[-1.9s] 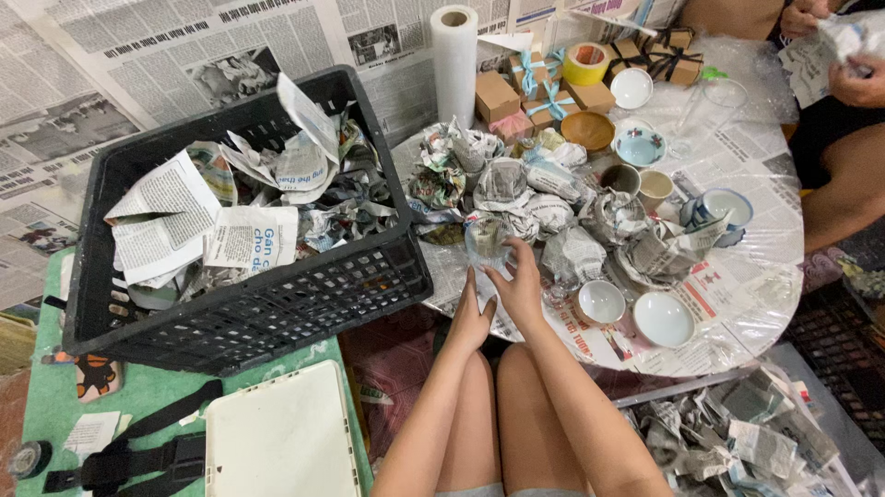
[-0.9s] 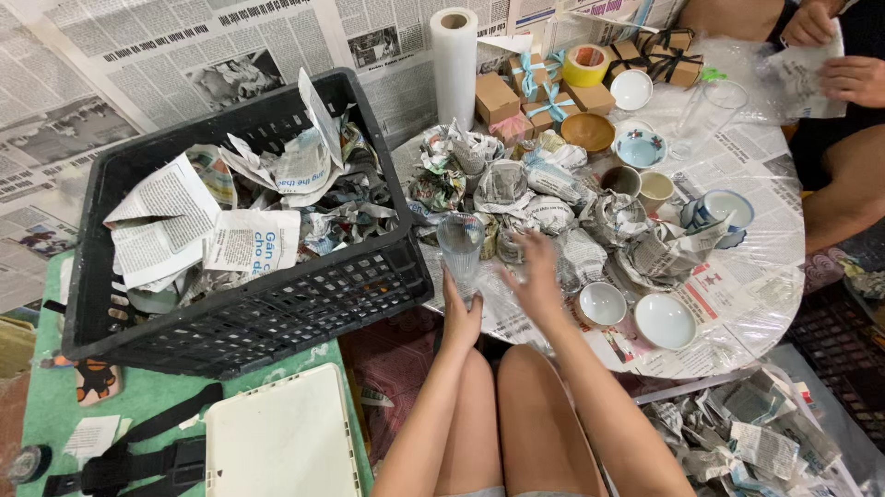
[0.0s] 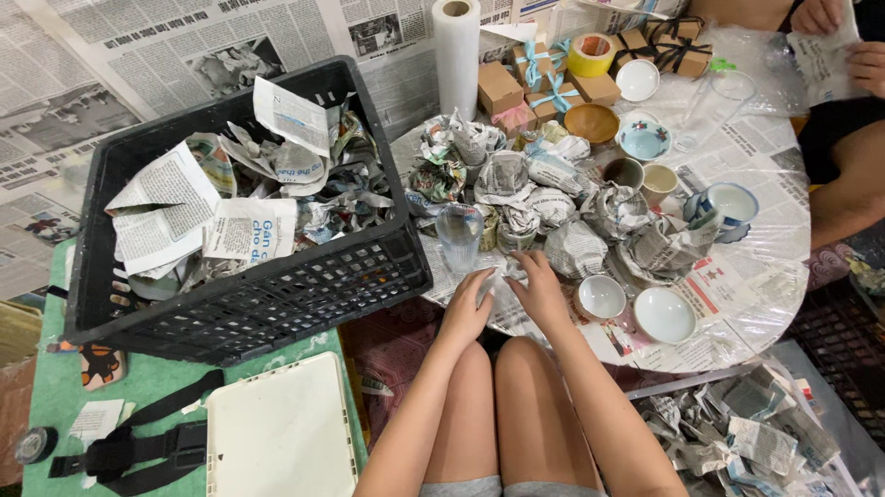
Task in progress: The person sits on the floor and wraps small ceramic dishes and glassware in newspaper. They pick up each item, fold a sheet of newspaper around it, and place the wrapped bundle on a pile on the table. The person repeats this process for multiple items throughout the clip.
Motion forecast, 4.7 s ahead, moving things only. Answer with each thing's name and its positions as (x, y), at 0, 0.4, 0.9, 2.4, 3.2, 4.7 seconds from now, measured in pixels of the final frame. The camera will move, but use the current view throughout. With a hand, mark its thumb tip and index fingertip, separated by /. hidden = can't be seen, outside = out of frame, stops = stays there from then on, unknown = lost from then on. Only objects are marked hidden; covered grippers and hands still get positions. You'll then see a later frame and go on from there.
newspaper sheet with long blue headline: (292, 116) (292, 116) (292, 116) (471, 216) (535, 329) (501, 358)
left hand: (490, 294)/(491, 269) (478, 304)/(474, 280) (350, 263)/(359, 241) (482, 297)/(447, 238) (555, 373)/(518, 318) (546, 380)/(526, 316)
right hand: (508, 281)/(514, 253) (506, 281)/(516, 250) (441, 234)/(450, 205) (508, 258)/(549, 242) (563, 367)/(572, 338) (568, 286)/(574, 269)

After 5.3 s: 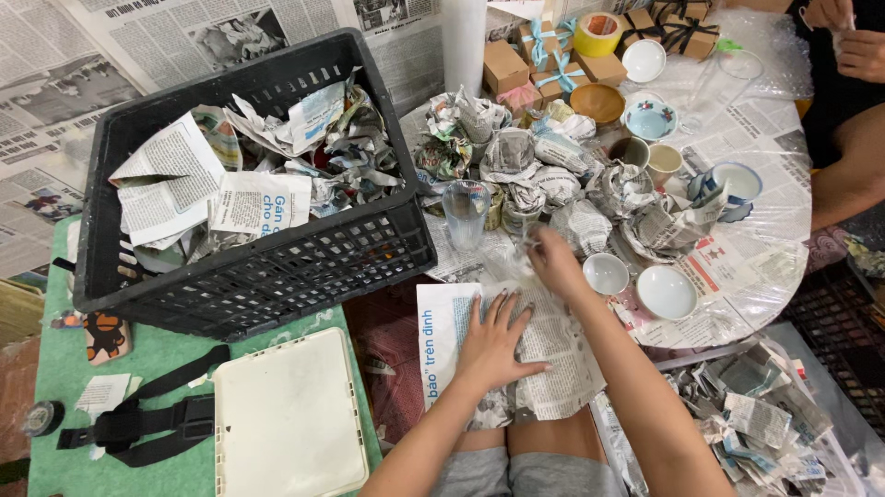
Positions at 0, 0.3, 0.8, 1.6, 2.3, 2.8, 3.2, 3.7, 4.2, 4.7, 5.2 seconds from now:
small clear glass: (528, 248) (590, 259) (543, 307) (495, 346) hidden hidden hidden hidden hidden hidden hidden
newspaper sheet with long blue headline: (509, 348) (501, 347) (496, 348) (498, 339) (514, 360) (517, 349) (513, 341) (494, 319) (478, 312) (488, 317) (490, 317)
left hand: (549, 369)/(526, 307) (550, 363)/(525, 302) (508, 321)/(505, 285) (458, 338)/(463, 336) (497, 344)/(485, 323) (492, 336)/(479, 329) (485, 335)/(472, 332) (467, 339)/(459, 343) (487, 359)/(464, 338) (493, 355)/(488, 342) (495, 346)/(487, 341)
right hand: (528, 250)/(531, 237) (568, 277)/(597, 248) (538, 318)/(549, 281) (492, 353)/(502, 330) (520, 362)/(515, 342) (514, 374)/(522, 344) (494, 380)/(507, 350) (509, 365)/(499, 333) (509, 372)/(503, 340) (508, 379)/(512, 345) (507, 372)/(507, 334)

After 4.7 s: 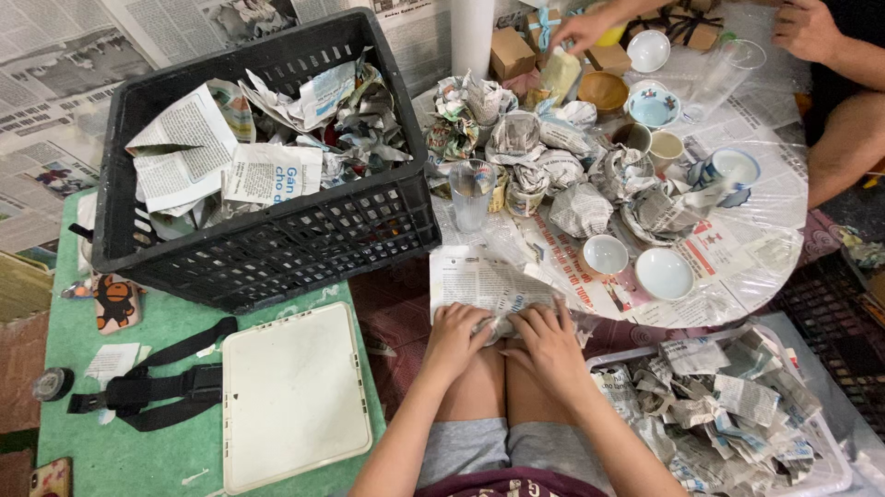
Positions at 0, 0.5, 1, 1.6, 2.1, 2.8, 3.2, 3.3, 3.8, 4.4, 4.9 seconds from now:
newspaper sheet with long blue headline: (491, 290) (493, 290) (496, 296) (497, 306) (500, 313) (489, 315) (492, 305) (514, 302) (532, 307) (537, 313) (542, 311)
left hand: (495, 326)/(491, 314) (497, 318)/(489, 314) (492, 313)/(487, 314) (494, 301)/(488, 303) (493, 301)/(487, 305) (469, 294)/(451, 279) (498, 315)/(482, 292) (520, 311)/(511, 286) (530, 315)/(522, 285) (539, 328)/(534, 298) (538, 322)/(544, 303)
right hand: (510, 348)/(514, 315) (508, 342)/(510, 305) (508, 343)/(509, 312) (511, 342)/(508, 312) (509, 339)/(507, 313) (510, 330)/(505, 304) (521, 330)/(524, 304) (528, 335)/(532, 306) (534, 344)/(557, 302) (522, 329)/(523, 303) (523, 326)/(527, 303)

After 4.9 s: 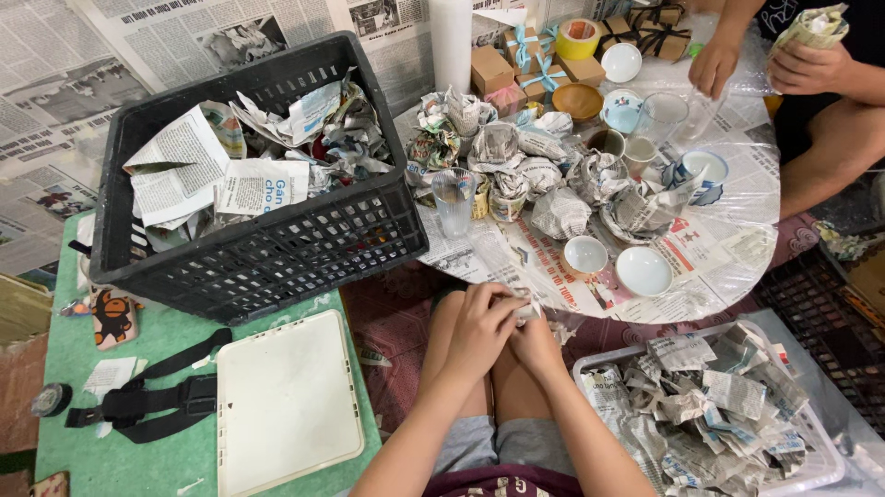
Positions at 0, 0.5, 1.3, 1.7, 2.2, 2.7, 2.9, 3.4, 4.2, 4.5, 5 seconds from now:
newspaper sheet with long blue headline: (523, 308) (518, 310) (516, 317) (520, 322) (511, 326) (518, 315) (521, 319) (526, 319) (528, 314) (538, 305) (549, 285)
left hand: (516, 317)/(521, 298) (504, 319)/(513, 299) (519, 314)/(519, 289) (520, 324)/(531, 302) (505, 327)/(513, 307) (523, 305)/(522, 295) (517, 311)/(524, 297) (525, 317)/(534, 301) (522, 303)/(531, 287) (489, 299)/(499, 278) (508, 282)/(526, 274)
right hand: (508, 324)/(511, 303) (505, 321)/(506, 301) (507, 328)/(513, 298) (511, 330)/(515, 297) (501, 329)/(504, 293) (503, 327)/(508, 294) (505, 327)/(510, 295) (507, 325)/(507, 306) (504, 318)/(508, 304) (510, 302)/(517, 299) (515, 280)/(525, 277)

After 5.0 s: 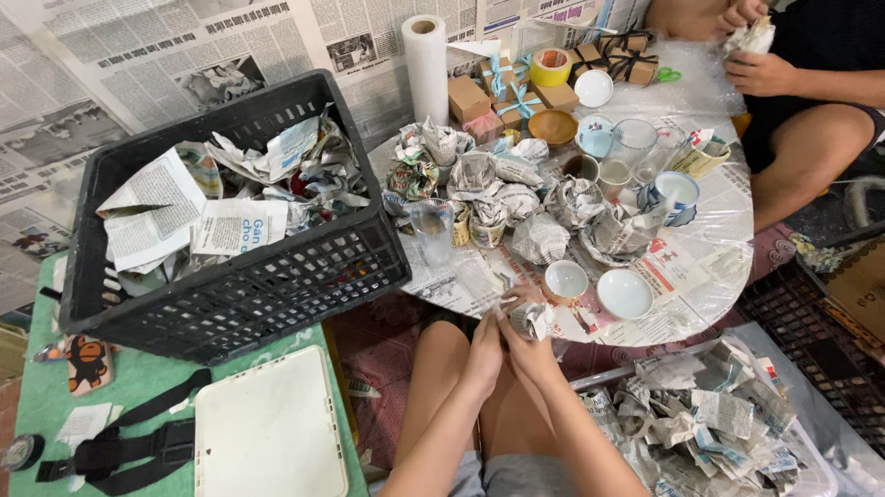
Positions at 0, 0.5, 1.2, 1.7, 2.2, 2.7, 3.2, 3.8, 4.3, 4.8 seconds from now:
newspaper sheet with long blue headline: (530, 320) (532, 306) (550, 237) (556, 152) (554, 156) (552, 160) (557, 149) stops
left hand: (492, 311)/(510, 301) (502, 300)/(516, 296) (510, 230)/(511, 225) (519, 236)/(527, 233) (523, 240)/(527, 237) (524, 250)/(527, 242) (514, 243)/(515, 238) (467, 274)/(468, 265) (329, 225)/(332, 215) (301, 198)/(302, 185)
right hand: (498, 312)/(507, 308) (502, 308)/(538, 271) (541, 233)/(548, 224) (546, 155)/(553, 141) (549, 166)/(556, 155) (547, 171)/(554, 146) (548, 170)/(556, 130) (512, 260)/(520, 231) (373, 201)/(365, 177) (332, 184)/(318, 170)

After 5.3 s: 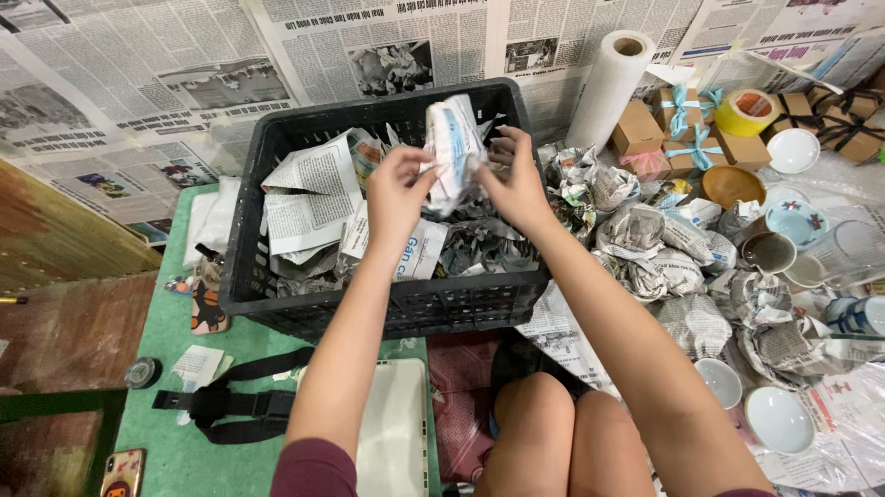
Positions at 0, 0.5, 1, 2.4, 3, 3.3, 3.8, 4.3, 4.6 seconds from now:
crumpled newspaper sheet with blue print: (451, 152) (570, 293) (661, 415) (650, 461) (621, 436) (604, 411) stops
shallow white ceramic dish: (779, 420) (779, 420) (779, 420) (779, 420) (779, 420) (779, 420) (779, 420) (817, 442) (798, 480)
left hand: (437, 171)/(430, 160) (539, 278)/(539, 278) (600, 361)/(597, 340) (560, 474)/(598, 427) (607, 440)/(600, 377) (621, 426)/(615, 380) (651, 452)/(645, 388) (656, 462)/(650, 397) (657, 468)/(658, 407)
right hand: (476, 166)/(503, 127) (605, 300)/(600, 291) (761, 412)/(743, 406) (733, 424)/(724, 427) (715, 443)/(711, 439) (681, 468)/(681, 452) (774, 450)/(783, 454) (802, 456)/(818, 452) (786, 496)/(791, 467)

